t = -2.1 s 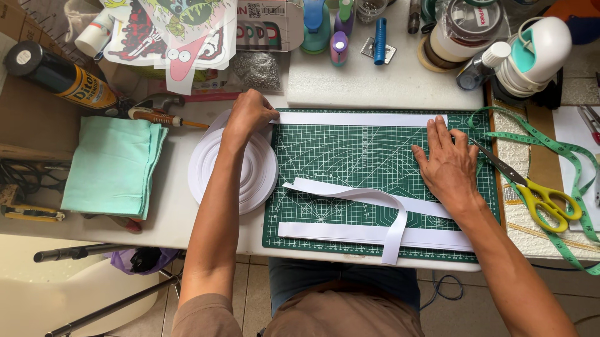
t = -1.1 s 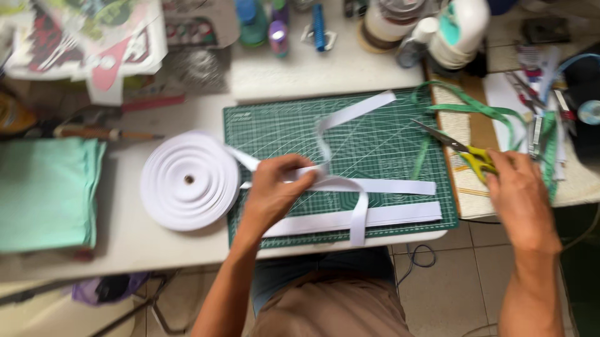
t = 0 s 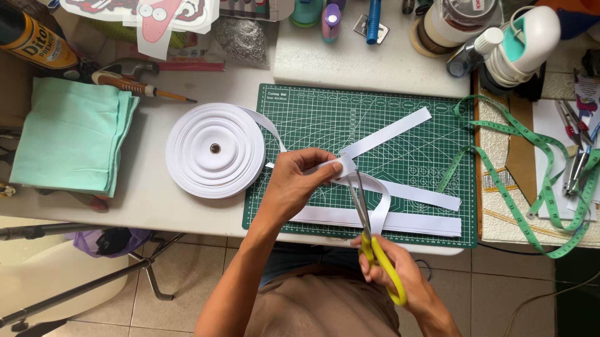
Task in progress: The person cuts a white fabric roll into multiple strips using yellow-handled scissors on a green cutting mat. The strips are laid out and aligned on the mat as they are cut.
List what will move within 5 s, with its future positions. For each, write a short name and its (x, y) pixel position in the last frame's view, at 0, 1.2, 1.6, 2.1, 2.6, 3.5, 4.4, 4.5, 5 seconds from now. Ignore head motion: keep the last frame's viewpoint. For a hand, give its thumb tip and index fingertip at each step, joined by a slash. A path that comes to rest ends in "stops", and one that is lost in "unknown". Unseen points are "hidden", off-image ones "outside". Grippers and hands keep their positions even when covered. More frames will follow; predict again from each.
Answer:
yellow-handled scissors: (369, 236) (362, 225) (361, 226) (363, 225) (509, 184) (521, 178) stops
white fabric strip: (375, 139) (375, 139) (374, 139) (372, 141) (357, 212) stops
white fabric strip: hidden hidden hidden hidden hidden hidden (301, 130) (297, 141) (359, 115)
left hand: (337, 165)/(341, 163) (335, 175)/(335, 173) (332, 174)/(332, 173) (329, 174)/(330, 173) (275, 130)/(278, 131) (281, 134)/(283, 134) (379, 144)/(376, 139) (375, 145)/(371, 140) (300, 121)/(283, 126)
right hand: (374, 269)/(353, 245) (349, 252)/(347, 229) (349, 253)/(349, 233) (353, 252)/(352, 234) (510, 205)/(529, 188) (397, 176)/(402, 151) (368, 152)/(363, 134) (366, 150)/(361, 143) (423, 116)/(422, 115)

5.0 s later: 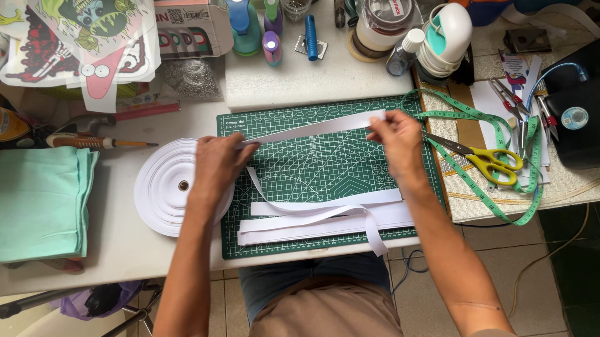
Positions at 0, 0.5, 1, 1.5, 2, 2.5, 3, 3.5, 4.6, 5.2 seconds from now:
white fabric strip: (314, 128) (308, 122) (304, 118) (305, 116) stops
left hand: (259, 145)/(245, 152) (226, 128)/(221, 126) (223, 123)/(217, 123) (227, 122)/(221, 121) (222, 121)/(218, 118) (221, 118)/(217, 115) (219, 119)/(217, 119) (221, 119)/(218, 120) stops
right hand: (372, 118)/(371, 117) (378, 116)/(396, 97) (358, 136)/(376, 112) stops

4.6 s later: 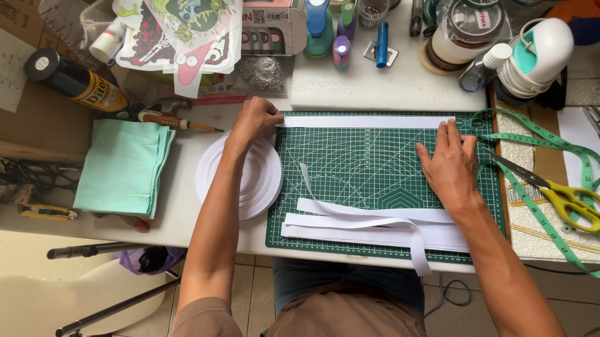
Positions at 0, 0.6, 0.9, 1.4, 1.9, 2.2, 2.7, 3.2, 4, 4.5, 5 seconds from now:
yellow-handled scissors: (551, 190) (551, 190) (551, 190) (551, 190) (557, 192) (551, 189) (574, 231) (379, 260) (376, 247) stops
white fabric strip: (368, 122) (368, 122) (368, 122) (365, 130) (378, 152) (379, 150) (373, 150) stops
left hand: (285, 115)/(281, 112) (287, 115)/(282, 111) (286, 116)/(283, 112) (286, 134)/(288, 135) (349, 180)/(350, 180) (343, 180)/(345, 182) (337, 177)/(340, 179) (340, 184)/(342, 184) (345, 194)/(346, 188) (345, 193)/(347, 187) (342, 190)/(344, 185)
right hand: (416, 148)/(443, 124) (417, 148)/(443, 125) (416, 148)/(443, 125) (417, 151)/(444, 121) (577, 214)/(582, 198) (571, 213)/(575, 187) (559, 266)/(565, 234) (381, 300)/(362, 263) (367, 281)/(360, 248) (367, 272)/(361, 246) (364, 274)/(362, 246)

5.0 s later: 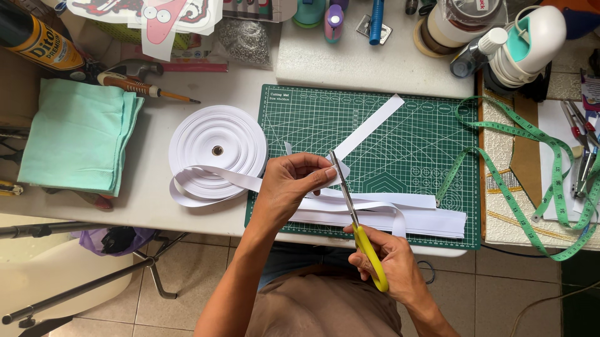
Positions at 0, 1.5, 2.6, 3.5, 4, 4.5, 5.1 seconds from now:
yellow-handled scissors: (359, 228) (525, 180) stops
white fabric strip: (362, 132) (348, 143) (353, 184) (366, 189) stops
white fabric strip: hidden hidden hidden (369, 130) (354, 112) (358, 105) (359, 103)
left hand: (331, 171)/(333, 167) (293, 142)/(293, 138) (318, 122)/(320, 117) (283, 129)/(280, 134) (276, 101)/(269, 101) (281, 94)/(275, 92) (281, 94)/(277, 93)
right hand: (347, 257)/(345, 230) (376, 148)/(365, 128) (380, 186)/(378, 168) (459, 124)/(459, 119) (423, 132)/(437, 113) (409, 137)/(432, 113) (410, 134)/(434, 112)

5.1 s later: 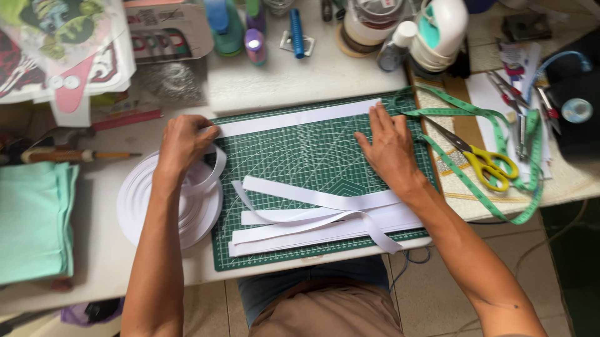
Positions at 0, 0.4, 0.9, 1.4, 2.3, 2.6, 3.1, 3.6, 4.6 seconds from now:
left hand: (220, 128)/(218, 127) (206, 127)/(205, 125) stops

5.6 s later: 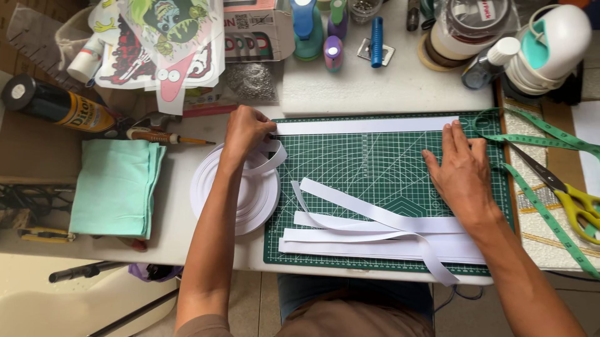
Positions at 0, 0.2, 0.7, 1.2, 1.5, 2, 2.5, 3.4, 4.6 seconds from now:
yellow-handled scissors: (565, 191) (565, 191) (565, 191) (559, 187) (584, 223) (383, 274) (373, 261) (376, 258) (569, 188)
white fabric strip: (367, 125) (366, 125) (387, 129) (390, 154) (388, 167) (391, 165) (388, 164) (387, 165) (374, 172)
left hand: (275, 124)/(272, 125) (273, 124)/(271, 124) (326, 185)/(327, 177) (340, 205)/(340, 206) (330, 203)/(333, 204) (336, 204)/(339, 200) (341, 214)/(340, 205) (343, 214)/(341, 203) (278, 147)/(275, 139)
right hand: (425, 154)/(448, 126) (425, 153)/(447, 125) (504, 184)/(502, 166) (574, 211)/(587, 194) (560, 262)/(566, 232) (392, 320)/(367, 282) (374, 306)/(356, 268) (367, 295)/(362, 272) (589, 214)/(598, 192)

